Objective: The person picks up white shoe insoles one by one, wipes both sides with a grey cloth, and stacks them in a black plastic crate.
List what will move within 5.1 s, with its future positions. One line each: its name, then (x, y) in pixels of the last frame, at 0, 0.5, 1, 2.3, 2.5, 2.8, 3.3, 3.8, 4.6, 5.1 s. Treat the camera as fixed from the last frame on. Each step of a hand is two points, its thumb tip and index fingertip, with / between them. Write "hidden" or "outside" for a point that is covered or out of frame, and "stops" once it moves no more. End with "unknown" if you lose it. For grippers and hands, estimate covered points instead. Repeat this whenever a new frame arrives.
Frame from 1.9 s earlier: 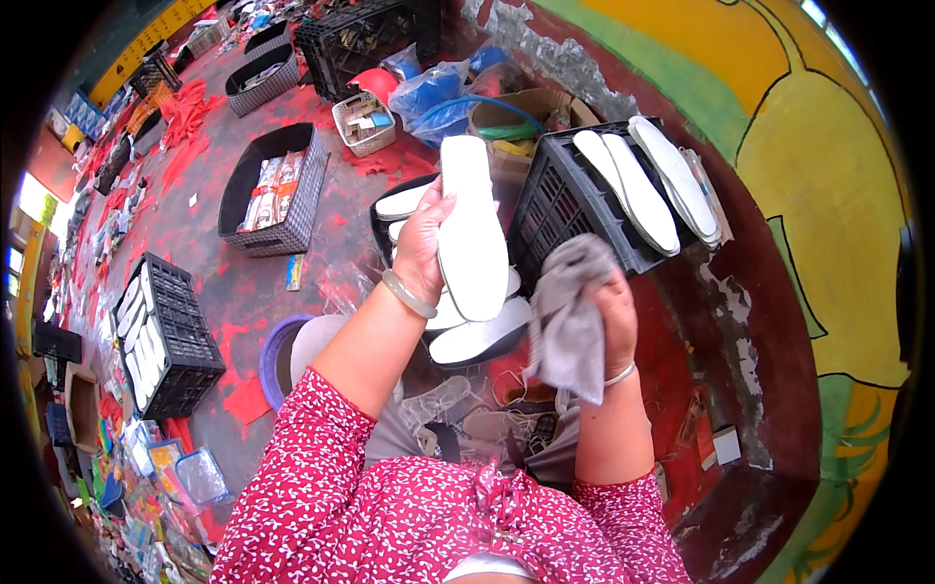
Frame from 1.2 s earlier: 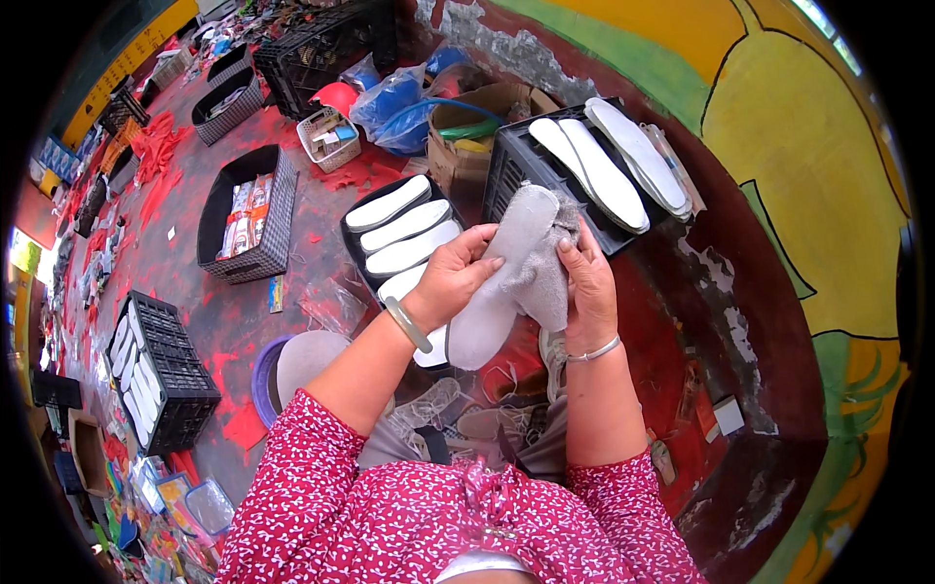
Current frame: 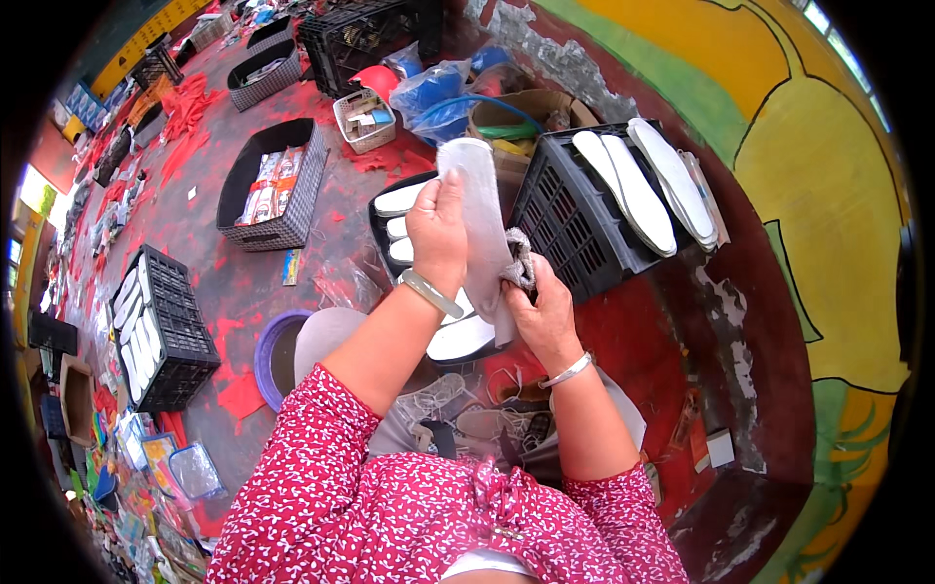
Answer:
grey cloth: (516, 270) (534, 280) (563, 287) (557, 291) (551, 291) (570, 284) (563, 285) (560, 285) (584, 286) (514, 371)
white shoe insole: (478, 226) (498, 205) (408, 159) (484, 321) (483, 322) (494, 324) stops
left hand: (450, 172)/(466, 188) (493, 204)/(503, 196) (412, 164)/(417, 152) (481, 347)/(485, 341) (481, 347)/(484, 340) (474, 314)/(469, 294) (479, 351)/(485, 323) (480, 348)/(482, 319) (489, 334)/(483, 304) (606, 223)/(621, 190)
right hand: (511, 283)/(518, 258) (532, 267)/(529, 253) (565, 288)/(557, 273) (563, 294)/(555, 278) (558, 295)/(551, 279) (573, 284)/(566, 275) (567, 282)/(563, 274) (566, 284)/(559, 274) (593, 282)/(587, 258) (528, 375)/(519, 359)

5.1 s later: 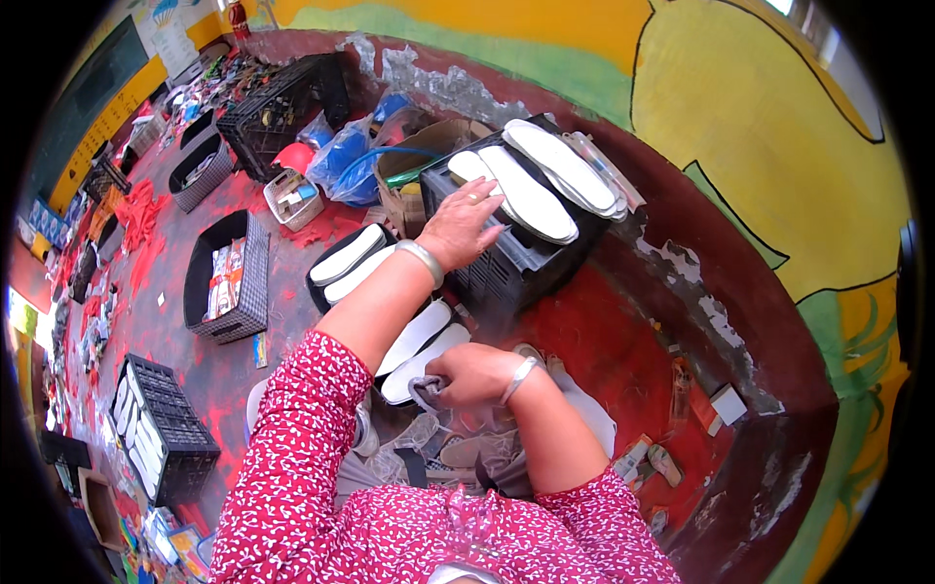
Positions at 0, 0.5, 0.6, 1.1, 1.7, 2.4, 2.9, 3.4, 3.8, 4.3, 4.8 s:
grey cloth: (435, 397) (418, 381) (417, 381) (448, 317) (433, 342) (454, 301) (426, 296) (429, 301) (410, 311) (392, 347) (385, 351)
white shoe insole: (526, 196) (527, 184) (523, 180) (407, 98) (377, 331) (392, 320) (403, 349) (402, 350) (397, 325) (349, 271) (324, 271)
left hand: (494, 233)/(498, 196) (541, 217)/(545, 205) (538, 203)/(540, 195) (349, 76)/(367, 69) (349, 275)/(370, 272) (388, 289)/(397, 275) (412, 307)/(422, 290) (412, 305)/(421, 293) (395, 290)/(402, 279) (337, 252)/(344, 244) (293, 248)/(297, 239)
right hand: (447, 397)/(440, 385) (440, 389)/(431, 376) (439, 389)/(431, 375) (469, 322)/(444, 297) (411, 312)/(409, 313) (460, 263)/(445, 270) (432, 282)/(441, 252) (433, 276)/(433, 264) (411, 293)/(412, 286) (390, 331)/(390, 320) (386, 330)/(385, 321)

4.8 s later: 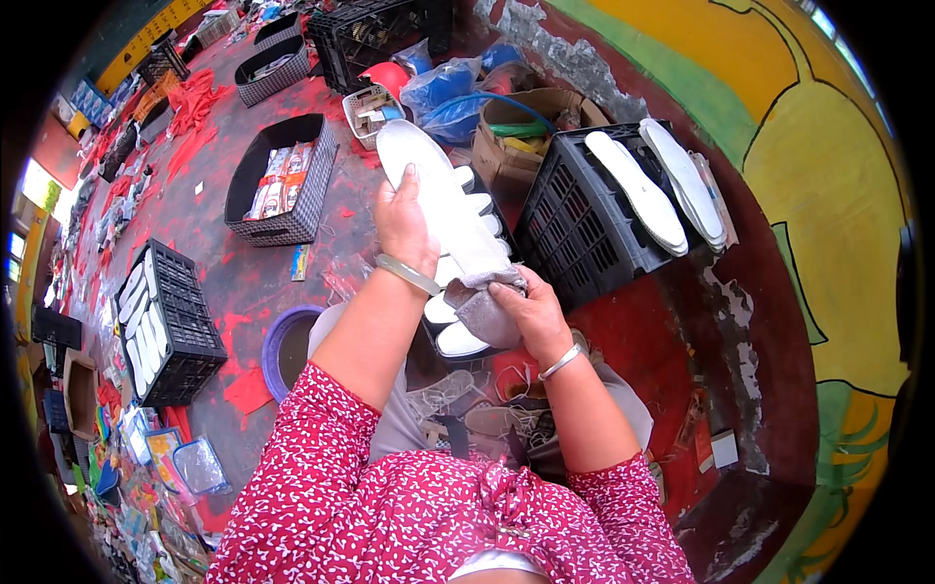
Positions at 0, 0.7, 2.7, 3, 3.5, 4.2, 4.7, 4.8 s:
grey cloth: (484, 305) (537, 297) (495, 273) (558, 264) (556, 224) (482, 270) (531, 280) (543, 264)
white shoe insole: (441, 201) (452, 205) (473, 224) (501, 243) (515, 300) (476, 240) (442, 216) (459, 224)
left hand: (414, 165)/(419, 157) (424, 165)/(465, 164) (440, 177)/(487, 187) (498, 208)/(503, 196) (532, 279)/(555, 240) (460, 183)/(486, 172) (422, 162)/(433, 138) (455, 175)/(461, 146)
right hand: (494, 283)/(491, 273) (543, 275)/(545, 266) (504, 287)/(492, 258) (571, 260)/(572, 231) (574, 249)/(570, 207) (502, 295)/(479, 261) (551, 272)/(538, 250) (570, 259)/(554, 231)

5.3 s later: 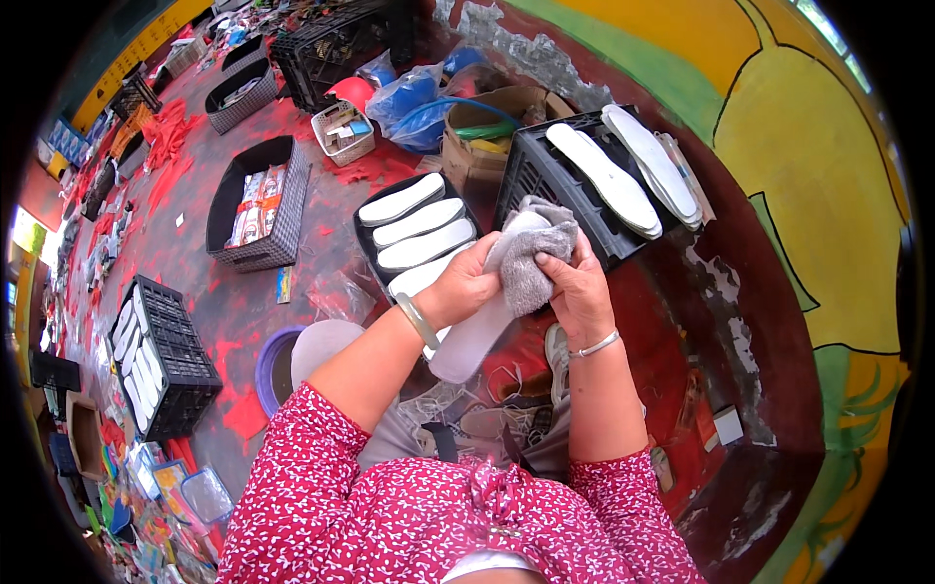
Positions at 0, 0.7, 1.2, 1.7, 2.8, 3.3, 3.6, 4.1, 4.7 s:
grey cloth: (530, 255) (531, 267) (578, 239) (526, 261) (505, 292) (544, 288) (555, 283) (547, 283) (536, 288)
white shoe insole: (486, 307) (470, 327) (478, 256) (497, 272) (443, 212) (468, 219) (431, 199) (420, 215) (450, 262)
left hand: (517, 272)/(528, 237) (517, 300)/(537, 275) (490, 244)/(501, 236) (502, 248)/(511, 243) (413, 175)/(435, 168) (423, 197)/(427, 184) (386, 190)/(387, 181) (378, 215)/(376, 207) (404, 270)/(401, 266)
right hand: (543, 254)/(549, 215) (547, 242)/(548, 236) (620, 227)/(597, 212) (532, 237)/(530, 227) (501, 278)/(497, 258) (539, 274)/(532, 251) (556, 273)/(552, 255) (552, 276)/(550, 257) (539, 279)/(538, 260)

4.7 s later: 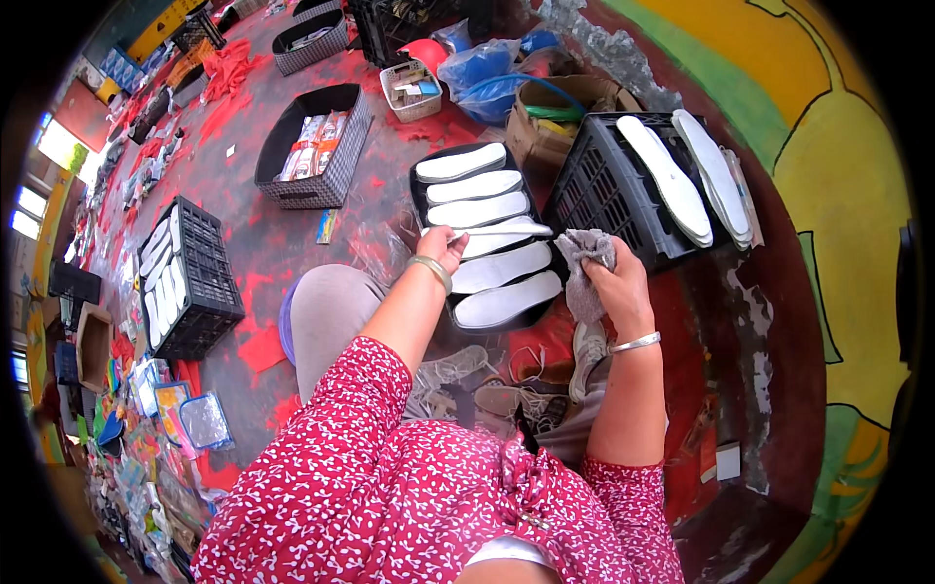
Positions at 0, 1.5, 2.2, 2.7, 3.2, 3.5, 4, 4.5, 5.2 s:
grey cloth: (583, 269) (575, 277) (567, 277) (561, 277) (559, 276) (557, 276) (575, 275) stops
white shoe insole: (500, 231) (480, 220) (479, 218) (481, 227) (481, 229) (482, 229) (489, 222) stops
left hand: (453, 229)/(451, 225) (507, 256)/(506, 228) (500, 250)/(499, 228) (439, 263)/(432, 251) (441, 265)/(433, 251) (443, 265)/(435, 251) (479, 251)/(469, 233) (497, 253)/(493, 230) (493, 252)/(488, 233)
right hand: (588, 260)/(590, 242) (578, 266)/(579, 244) (567, 269)/(567, 247) (563, 271)/(562, 249) (562, 270)/(561, 248) (562, 271)/(561, 248) (576, 263)/(577, 243) (585, 263)/(583, 238) (576, 265)/(578, 242)

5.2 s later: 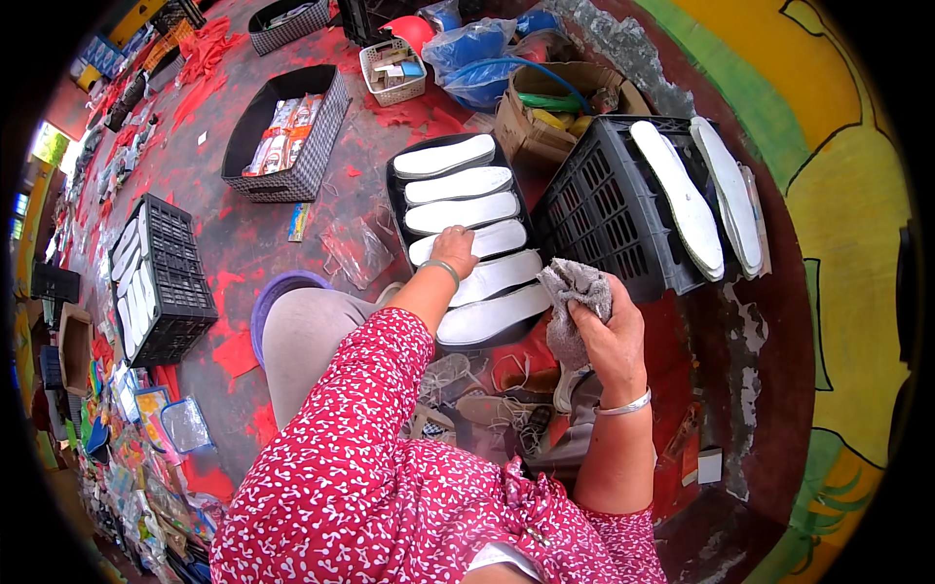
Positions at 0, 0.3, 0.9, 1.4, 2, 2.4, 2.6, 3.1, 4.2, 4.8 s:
grey cloth: (571, 308) (570, 308) (569, 310) (570, 315) (514, 380) (521, 341) (521, 341) (516, 339) (634, 282) (653, 294)
white shoe insole: (681, 196) (681, 196) (681, 196) (681, 196) (681, 196) (681, 196) (681, 203) (681, 185) (608, 69) (465, 61)
left hand: (477, 257)/(472, 236) (478, 258)/(472, 236) (488, 256)/(476, 228) (490, 257)/(471, 228) (575, 194)/(575, 180) (659, 230)/(695, 202) (659, 229)/(693, 203) (680, 208)/(692, 206) (564, 40)/(569, 30) (404, 40)/(424, 30)
right hand: (575, 303)/(577, 275) (573, 304)/(576, 274) (568, 305)/(571, 277) (572, 312)/(573, 283) (522, 390)/(528, 360) (542, 352)/(536, 337) (542, 354)/(533, 337) (539, 352)/(529, 332) (648, 282)/(690, 240) (670, 273)/(674, 261)

